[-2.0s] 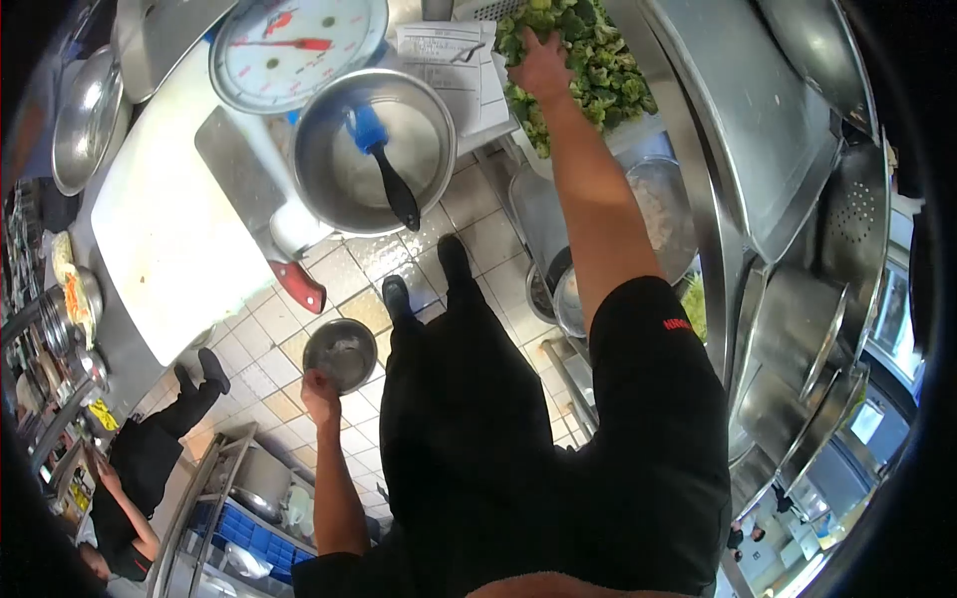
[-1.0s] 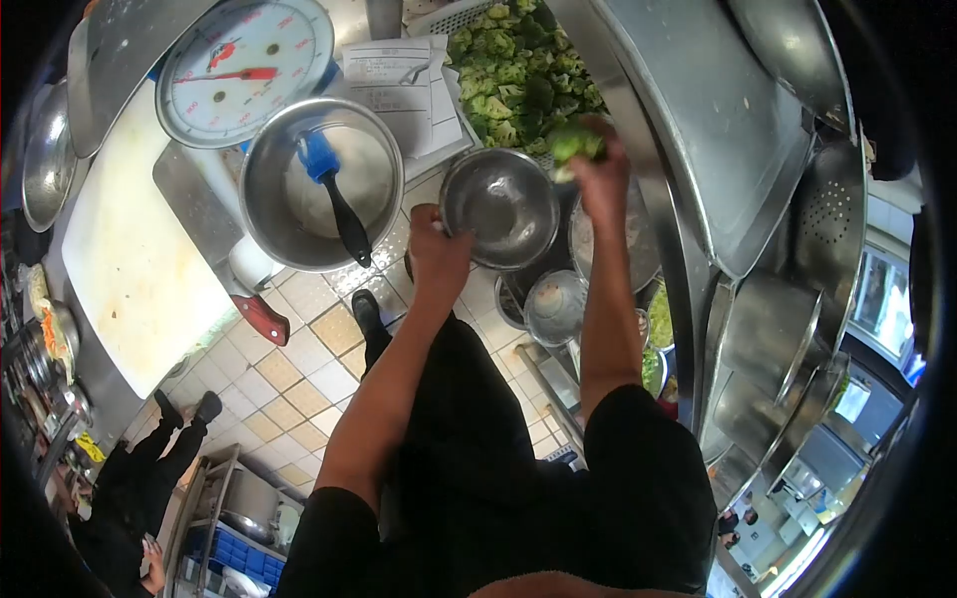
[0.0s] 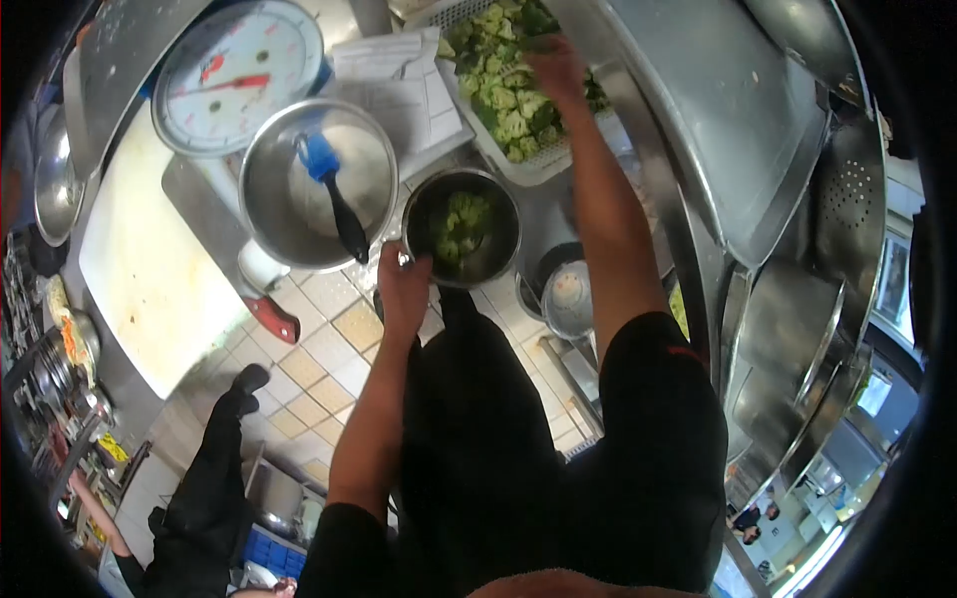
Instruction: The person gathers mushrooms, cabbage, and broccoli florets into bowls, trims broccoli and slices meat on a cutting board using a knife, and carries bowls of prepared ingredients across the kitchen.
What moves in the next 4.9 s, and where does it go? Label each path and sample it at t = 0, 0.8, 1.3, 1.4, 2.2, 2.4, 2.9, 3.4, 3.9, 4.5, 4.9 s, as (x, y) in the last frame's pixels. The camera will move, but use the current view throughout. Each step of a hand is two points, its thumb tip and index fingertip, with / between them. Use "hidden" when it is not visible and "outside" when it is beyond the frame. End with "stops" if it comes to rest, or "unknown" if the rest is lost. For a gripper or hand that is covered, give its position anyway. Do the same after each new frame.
small steel bowl: (461, 227) (462, 229) (443, 259) (443, 260) (440, 251) (446, 243) (446, 244) (468, 252) (447, 349) hidden hidden
handful of broccoli florets: (461, 227) (459, 231) (442, 260) (441, 261) (437, 253) (443, 246) (442, 246) hidden hidden hidden hidden
handful of broccoli florets: hidden (540, 90) (504, 61) (496, 55) (468, 84) (470, 76) (469, 76) (468, 237) (452, 310) hidden hidden
left hand: (424, 261)/(414, 255) (428, 263)/(424, 250) (413, 288)/(407, 282) (413, 291)/(408, 283) (409, 283)/(403, 273) (414, 272)/(408, 266) (414, 275)/(407, 269) (438, 279)/(431, 260) (385, 390)/(365, 384) (26, 186)/(32, 191) unknown
right hand: (530, 56)/(542, 37) (538, 104)/(540, 83) (524, 69)/(524, 47) (495, 63)/(487, 38) (473, 93)/(465, 85) (464, 89)/(464, 84) (464, 84)/(458, 75) (482, 244)/(483, 220) (596, 325)/(584, 261) (508, 300)/(504, 280) (504, 309)/(500, 287)

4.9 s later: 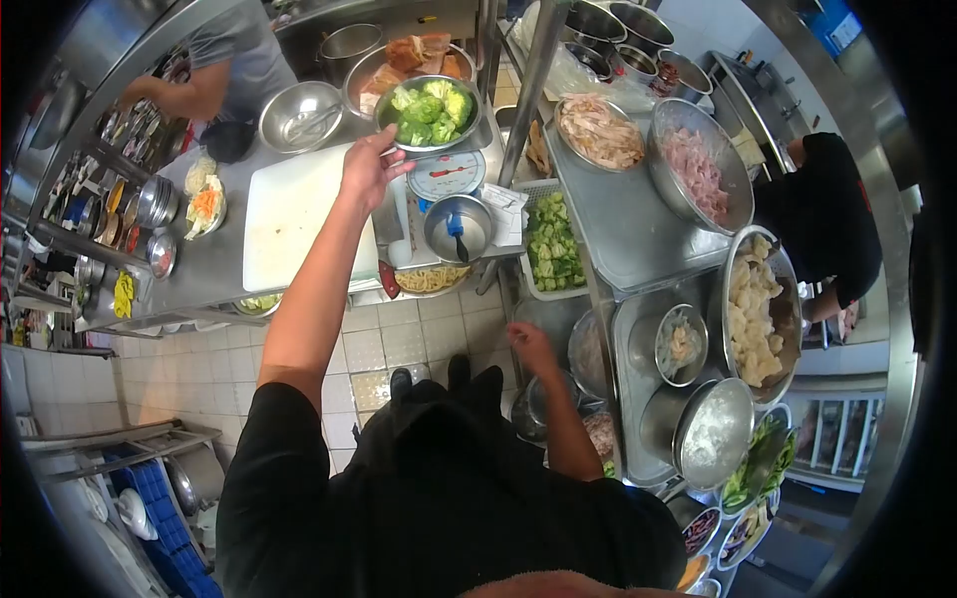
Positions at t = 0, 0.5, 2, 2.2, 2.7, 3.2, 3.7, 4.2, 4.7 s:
small steel bowl: (428, 114) (426, 114) (417, 114) (423, 113) (427, 113) (360, 126) (276, 211) stops
red-handled cleaver: (383, 239) (383, 239) (383, 239) (383, 239) (383, 239) (385, 231) (398, 223) (414, 277) (411, 271)
broccoli floret: hidden hidden (437, 86) (481, 255) hidden hidden hidden hidden hidden
left hand: (393, 127)/(397, 136) (401, 132)/(397, 138) (398, 138)/(395, 147) (392, 133)/(394, 144) (379, 112)/(379, 127) (328, 142)/(322, 145) (261, 218)/(250, 214) (287, 187)/(288, 180) (291, 203)/(300, 194)
right hand: (509, 336)/(510, 328) (487, 190)/(490, 181) (436, 91)/(438, 79) (496, 250)/(490, 243) (517, 299)/(514, 296) (368, 268)/(377, 253) (381, 260)/(389, 237) (402, 309)/(413, 304) (403, 302)/(410, 298)

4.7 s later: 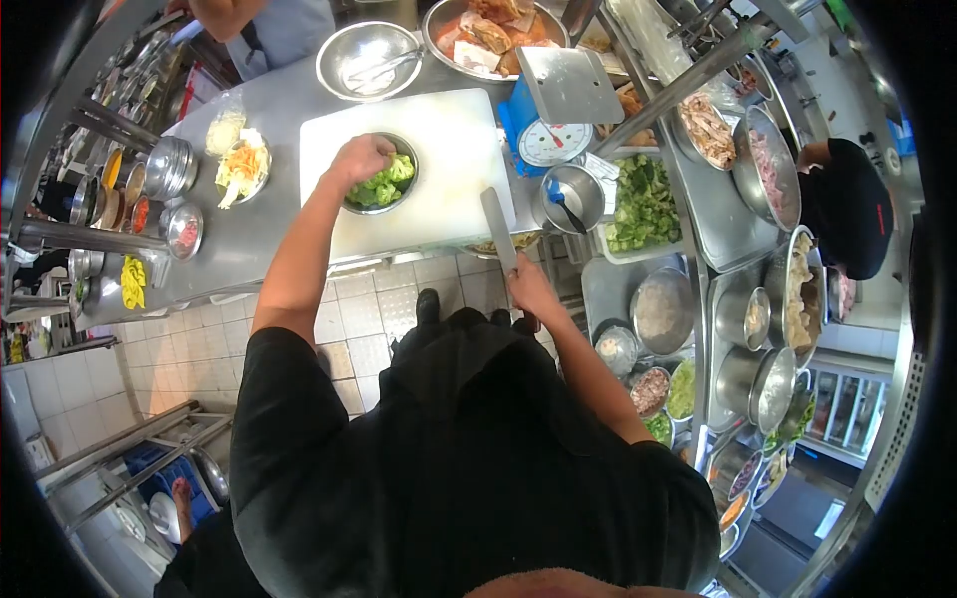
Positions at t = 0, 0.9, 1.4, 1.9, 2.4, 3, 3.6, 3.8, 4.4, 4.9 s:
red-handled cleaver: (499, 235) (503, 230) (502, 226) (500, 223) (490, 220) (504, 243) (495, 236) (493, 235) (494, 234) (482, 227)
large broccoli floret: hidden hidden (399, 153) (463, 195) (461, 195) (444, 178) (402, 160) stops
broccoli floret: hidden hidden hidden hidden hidden hidden (360, 178) (361, 176) (436, 188) (450, 208)
left hand: (383, 161)/(390, 150) (438, 216)/(442, 202) (397, 169)/(399, 146) (457, 204)/(455, 188) (456, 204)/(455, 190) (436, 188)/(430, 172) (366, 189)/(359, 177) (369, 182)/(360, 172) (432, 197)/(430, 185) (451, 218)/(446, 209)
right hand: (511, 270)/(516, 266) (515, 268)/(519, 264) (512, 266)/(517, 264) (520, 264)/(528, 262) (513, 259)/(521, 258) (525, 276)/(532, 281) (512, 269)/(517, 273) (511, 268)/(518, 271) stops

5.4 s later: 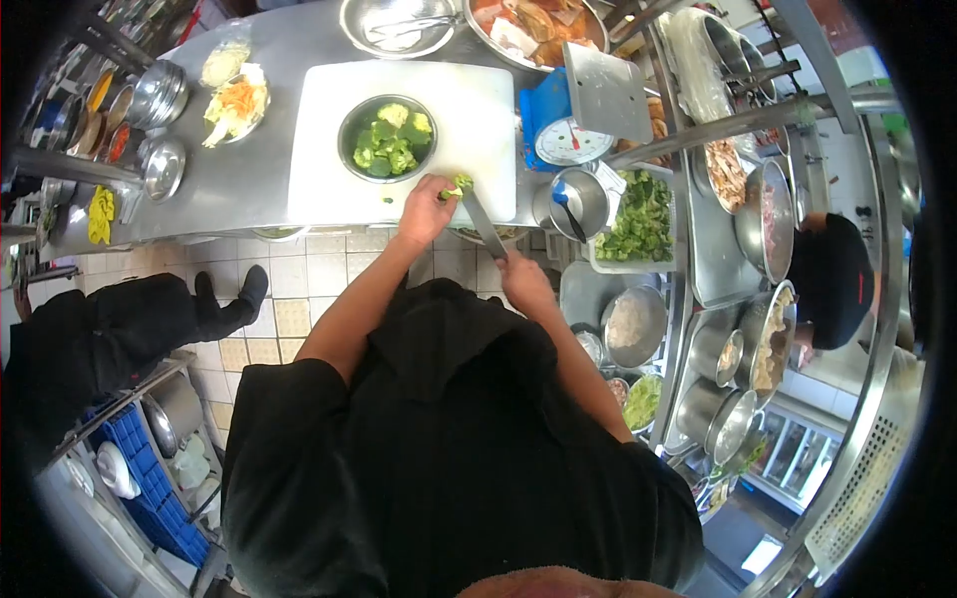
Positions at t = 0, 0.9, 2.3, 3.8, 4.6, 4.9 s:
small steel bowl: (386, 138) (383, 146) (285, 464) (200, 491) (185, 388) (148, 314)
red-handled cleaver: (483, 224) (493, 164) stops
left hand: (453, 199)/(450, 189) (359, 172)/(356, 170) (288, 470)/(286, 474) (212, 496)/(210, 498) (194, 396)/(192, 395) (161, 329)/(162, 324)
right hand: (501, 262)/(509, 264) (486, 203)/(493, 180) (358, 398)/(359, 393) (285, 413)/(284, 407) (396, 446)/(397, 440) (418, 426)/(417, 421)

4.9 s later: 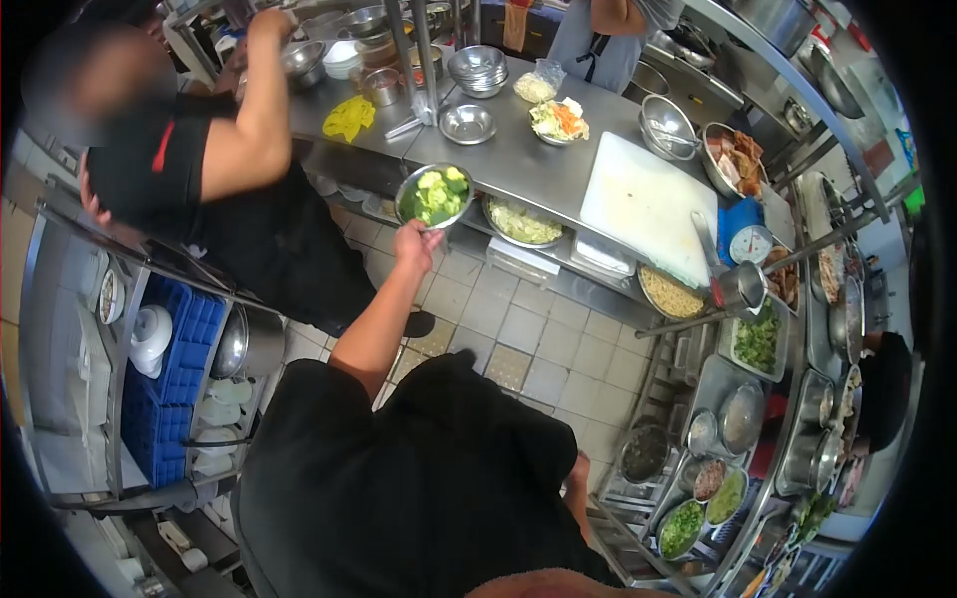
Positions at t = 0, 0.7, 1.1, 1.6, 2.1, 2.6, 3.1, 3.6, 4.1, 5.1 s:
small steel bowl: (435, 197) (359, 98) (349, 88) (342, 91) (360, 88) stops
chunk of cured meat: (727, 174) (727, 174) (727, 174) (727, 174) (727, 174) (727, 174) (727, 174) hidden hidden (702, 198)
left hand: (422, 223)/(424, 221) (357, 112)/(355, 115) (364, 116)/(355, 109) (357, 102)/(346, 109) (372, 112)/(373, 116) (691, 173)/(688, 171) (717, 160)/(717, 157) (736, 168)/(731, 167) (745, 157)/(739, 154) (706, 212)/(706, 187)
right hand: (572, 447)/(568, 445) (594, 369)/(590, 374) (580, 370)/(583, 367) (625, 336)/(628, 333) (689, 266)/(690, 263) (702, 271)/(705, 268) (706, 272)/(707, 268) (701, 272)/(703, 269) (706, 270)/(708, 267) (714, 270)/(715, 267)

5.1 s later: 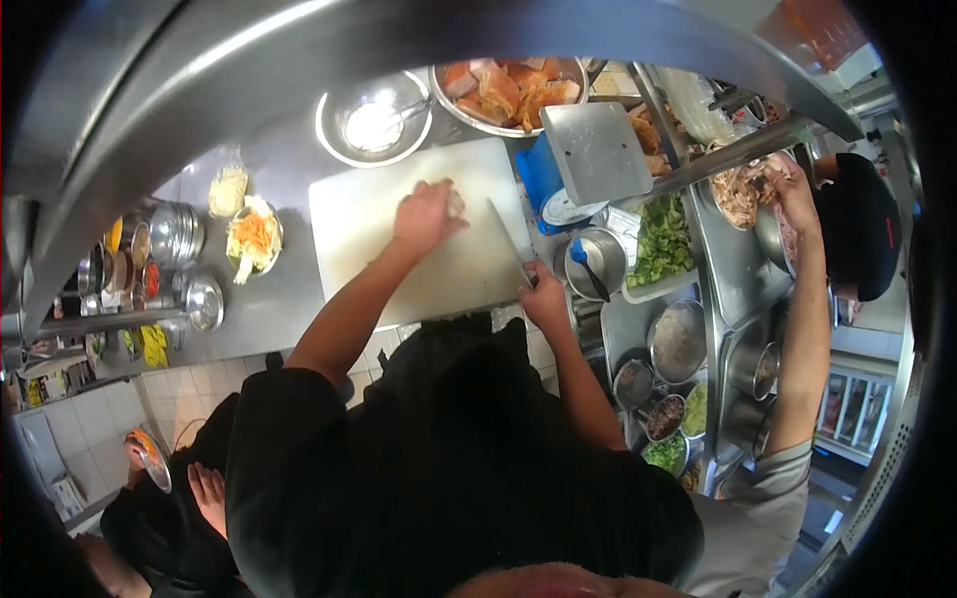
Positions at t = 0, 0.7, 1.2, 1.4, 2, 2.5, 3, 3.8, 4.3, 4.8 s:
red-handled cleaver: (510, 244) (507, 240) (519, 251) (510, 246) (478, 245) (479, 249) (476, 249) (496, 244) (480, 225) (483, 234)
chunk of cured meat: (450, 203) (468, 243) (473, 257) (477, 251) (474, 252) (471, 253) (472, 253) stops
left hand: (462, 227)/(447, 185) (470, 267)/(456, 221) (465, 273)/(468, 230) (476, 275)/(470, 235) (473, 270)/(468, 244) (471, 271)/(462, 247) (474, 271)/(461, 247) (484, 271)/(478, 247) stops
right hand: (520, 287)/(526, 270) (515, 294)/(520, 286) (523, 295)/(529, 285) (522, 296)/(525, 283) (496, 286)/(501, 278) (493, 288)/(500, 282) (492, 293)/(495, 287) (517, 282)/(516, 276) (499, 258)/(500, 252) (503, 273)/(503, 266)

